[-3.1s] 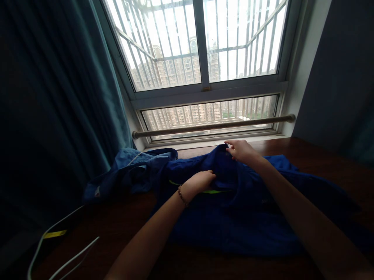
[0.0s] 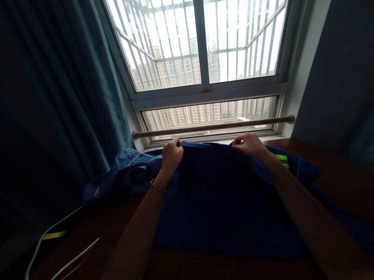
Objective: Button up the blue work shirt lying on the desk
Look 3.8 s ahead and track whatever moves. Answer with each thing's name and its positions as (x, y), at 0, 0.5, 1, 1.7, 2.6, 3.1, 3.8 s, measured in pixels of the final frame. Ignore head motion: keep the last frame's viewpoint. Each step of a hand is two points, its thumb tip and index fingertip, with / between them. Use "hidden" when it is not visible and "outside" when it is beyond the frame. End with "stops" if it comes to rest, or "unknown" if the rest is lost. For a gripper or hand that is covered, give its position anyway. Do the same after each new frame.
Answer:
blue work shirt with reflective stripes: (228, 198) (227, 198) (228, 200) (226, 204) (226, 205) stops
right hand: (234, 146)/(235, 147) (289, 119)/(285, 120) (270, 127)/(273, 124) (222, 167)/(223, 168) (228, 161)/(225, 161) (218, 168)/(216, 166) (217, 170)/(213, 166)

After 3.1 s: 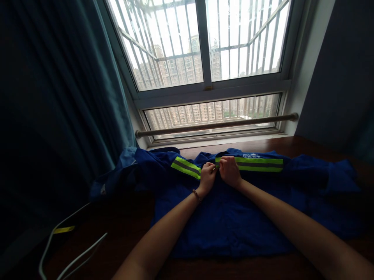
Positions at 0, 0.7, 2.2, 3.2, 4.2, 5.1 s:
left hand: (218, 168)/(219, 171) (213, 167)/(212, 168) (214, 167)/(214, 167) stops
right hand: (221, 166)/(219, 163) (220, 167)/(216, 164) (216, 169)/(217, 171) (216, 171)/(210, 164) (215, 170)/(217, 172) (217, 168)/(219, 170)

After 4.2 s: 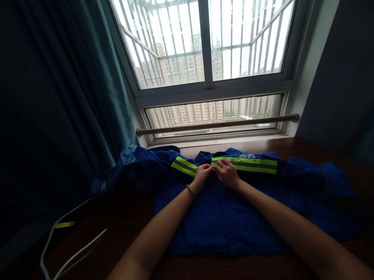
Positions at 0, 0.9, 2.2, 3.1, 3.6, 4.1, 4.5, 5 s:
left hand: (215, 167)/(214, 169) (216, 166)/(215, 168) (213, 165)/(213, 168) (183, 144)/(182, 144) (225, 162)/(226, 155) (223, 162)/(225, 163) (217, 160)/(216, 159) (208, 163)/(209, 162)
right hand: (215, 169)/(216, 171) (216, 167)/(218, 169) (220, 163)/(217, 164) (247, 134)/(246, 132) (241, 137)/(240, 136) (239, 142)/(235, 140) (239, 139)/(236, 136) (214, 165)/(207, 163)

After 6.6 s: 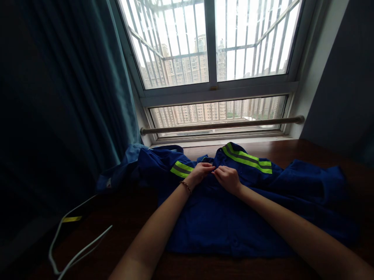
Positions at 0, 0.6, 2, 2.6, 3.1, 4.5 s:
left hand: (216, 168)/(213, 169) (218, 168)/(219, 169) (217, 169)/(218, 169) (198, 153)/(196, 154) (220, 165)/(218, 152) (226, 174)/(223, 177)
right hand: (214, 172)/(218, 176) (220, 168)/(219, 164) (218, 169)/(219, 171) (233, 150)/(229, 149) (261, 129)/(253, 127) (237, 153)/(239, 154)

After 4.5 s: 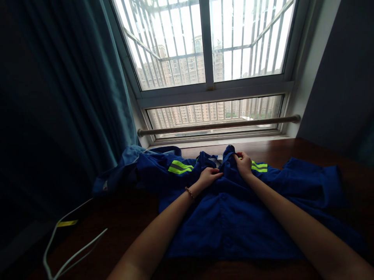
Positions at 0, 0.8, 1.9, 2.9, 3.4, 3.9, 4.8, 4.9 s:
blue work shirt with reflective stripes: (229, 202) (229, 202) (228, 203) (228, 202) (229, 203) (227, 188) (229, 197) (229, 196)
left hand: (223, 174)/(221, 177) (213, 169)/(214, 169) (215, 168)/(214, 168) (216, 171)/(218, 166) (217, 169)/(217, 169) (180, 136)/(179, 136) (232, 165)/(233, 152) (235, 168)/(237, 155)
right hand: (234, 154)/(236, 155) (214, 172)/(211, 172) (216, 170)/(216, 172) (220, 167)/(220, 168) (220, 165)/(222, 168) (264, 120)/(261, 123) (248, 127)/(249, 130) (245, 129)/(246, 133)

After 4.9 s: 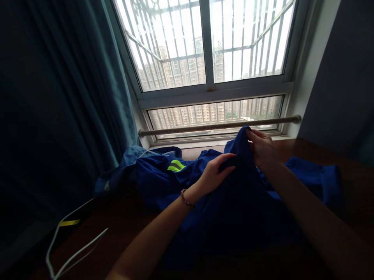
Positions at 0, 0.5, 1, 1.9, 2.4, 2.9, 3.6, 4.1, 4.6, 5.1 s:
left hand: (235, 168)/(237, 155) (231, 167)/(230, 169) unknown
right hand: (244, 130)/(246, 133) (241, 133)/(240, 135) (220, 155)/(215, 156) (218, 159)/(216, 162) (218, 158)/(217, 157) (219, 163)/(210, 157) (227, 148)/(227, 149) (243, 133)/(239, 131) (235, 138)/(231, 137) (221, 154)/(215, 150)

